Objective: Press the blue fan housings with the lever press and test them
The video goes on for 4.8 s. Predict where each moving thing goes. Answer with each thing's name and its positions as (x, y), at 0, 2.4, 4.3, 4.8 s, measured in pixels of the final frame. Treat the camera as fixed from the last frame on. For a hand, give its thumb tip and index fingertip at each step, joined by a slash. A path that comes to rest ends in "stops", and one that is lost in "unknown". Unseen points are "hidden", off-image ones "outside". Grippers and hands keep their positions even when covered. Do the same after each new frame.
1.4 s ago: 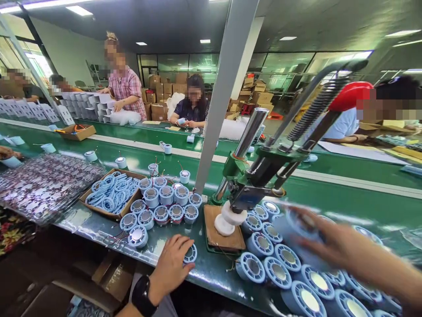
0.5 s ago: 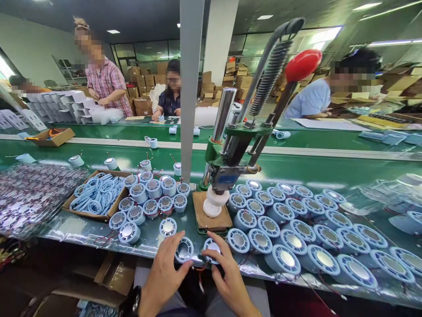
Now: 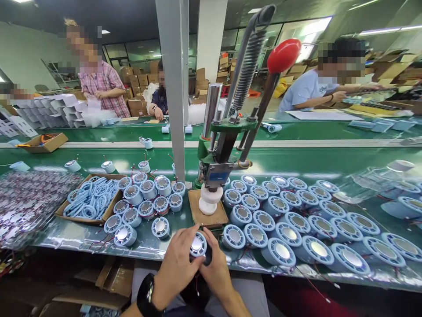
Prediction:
press lever with red knob: (284, 56) (333, 80) (281, 59) (281, 59)
blue fan housing: (198, 247) (206, 207) hidden hidden
blue slotted ring cover: (198, 244) (206, 203) hidden hidden
left hand: (194, 255)/(201, 226) (209, 216)/(205, 194) (177, 241)/(183, 228) (181, 243)/(182, 224)
right hand: (201, 256)/(202, 230) (305, 86)/(314, 42) unknown

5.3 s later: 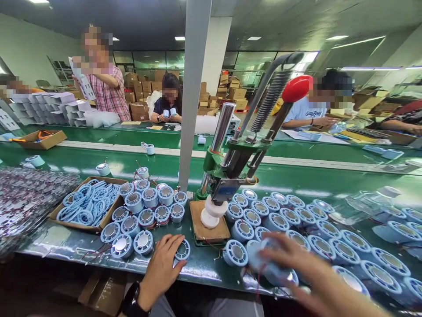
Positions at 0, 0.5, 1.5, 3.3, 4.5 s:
blue fan housing: hidden (195, 255) (194, 253) (209, 221) (375, 231)
blue slotted ring cover: (181, 249) (179, 254) (194, 250) (209, 217) (377, 228)
left hand: (180, 259)/(185, 237) (178, 258)/(172, 233) (194, 260)/(189, 233) (190, 231)/(182, 205) unknown

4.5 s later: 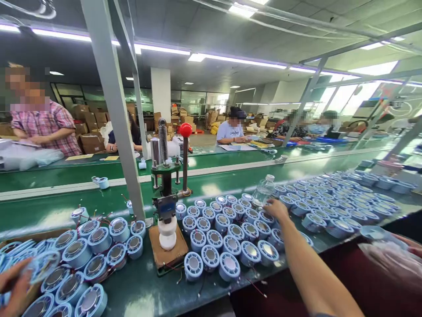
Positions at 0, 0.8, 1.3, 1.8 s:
blue fan housing: hidden hidden (170, 310) (151, 297)

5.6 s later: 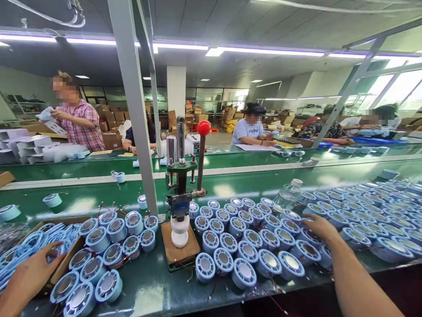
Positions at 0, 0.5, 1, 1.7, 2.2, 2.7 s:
blue fan housing: hidden hidden (215, 187) (171, 286) (167, 289) (166, 290)
blue slotted ring cover: hidden (94, 242) (158, 288) (156, 288) (167, 285) (166, 287)
right hand: (300, 196)/(305, 200) (203, 191)/(207, 188) (209, 191)/(210, 186) (171, 301)/(168, 266) (170, 298)/(172, 263) (172, 299)/(168, 262)

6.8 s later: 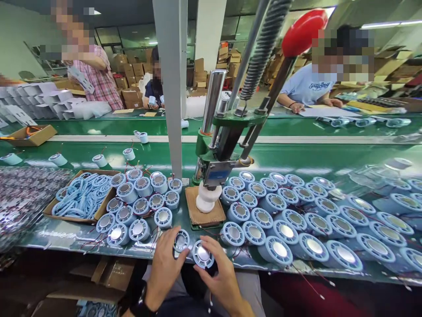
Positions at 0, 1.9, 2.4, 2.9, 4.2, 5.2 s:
press lever with red knob: (305, 33) (305, 28) outside (297, 35) stops
blue fan housing: (139, 231) (139, 231) (139, 231) (139, 231) (178, 248) (207, 253)
blue fan housing: (203, 254) (205, 200) (206, 201) (186, 232) (179, 213) (179, 213)
blue slotted ring cover: (181, 241) (205, 196) (206, 199) (187, 230) (179, 210) (179, 210)
left hand: (182, 249)/(181, 228) (216, 206)/(210, 189) (213, 206)/(206, 181) (187, 242)/(188, 219) (74, 207)/(72, 210) (181, 253)/(185, 232)
right hand: (201, 260)/(201, 243) outside/(301, 5) (363, 215)/(339, 206) (226, 208)/(222, 187) (187, 243)/(170, 234) (208, 261)/(200, 241)

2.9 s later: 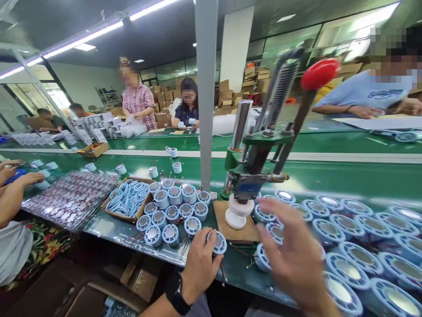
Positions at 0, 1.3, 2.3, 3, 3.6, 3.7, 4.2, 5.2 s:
press lever with red knob: (320, 75) (320, 75) (320, 75) (320, 75) (320, 75) (320, 75) (320, 75) outside
blue fan housing: (171, 235) (209, 256) (240, 270) (216, 257) (216, 257) (216, 258) (218, 257) (238, 216)
blue fan housing: (216, 244) (209, 223) stops
blue slotted ring cover: (217, 241) (209, 220) stops
blue slotted ring cover: hidden hidden (212, 259) (216, 254) (216, 255) (216, 255) (218, 254) (238, 213)
left hand: (217, 254)/(219, 230) (123, 204)/(122, 206) (210, 266)/(214, 244) (214, 264)/(213, 235) (213, 266)/(216, 235) (213, 266)/(216, 235) (220, 265)/(218, 238) (246, 226)/(237, 197)
right hand: (260, 215)/(256, 195) (219, 251)/(201, 242) (241, 281)/(231, 255) (219, 262)/(225, 240) (222, 265)/(228, 241) (222, 264)/(227, 240) (276, 208)/(271, 176) outside/(386, 304)

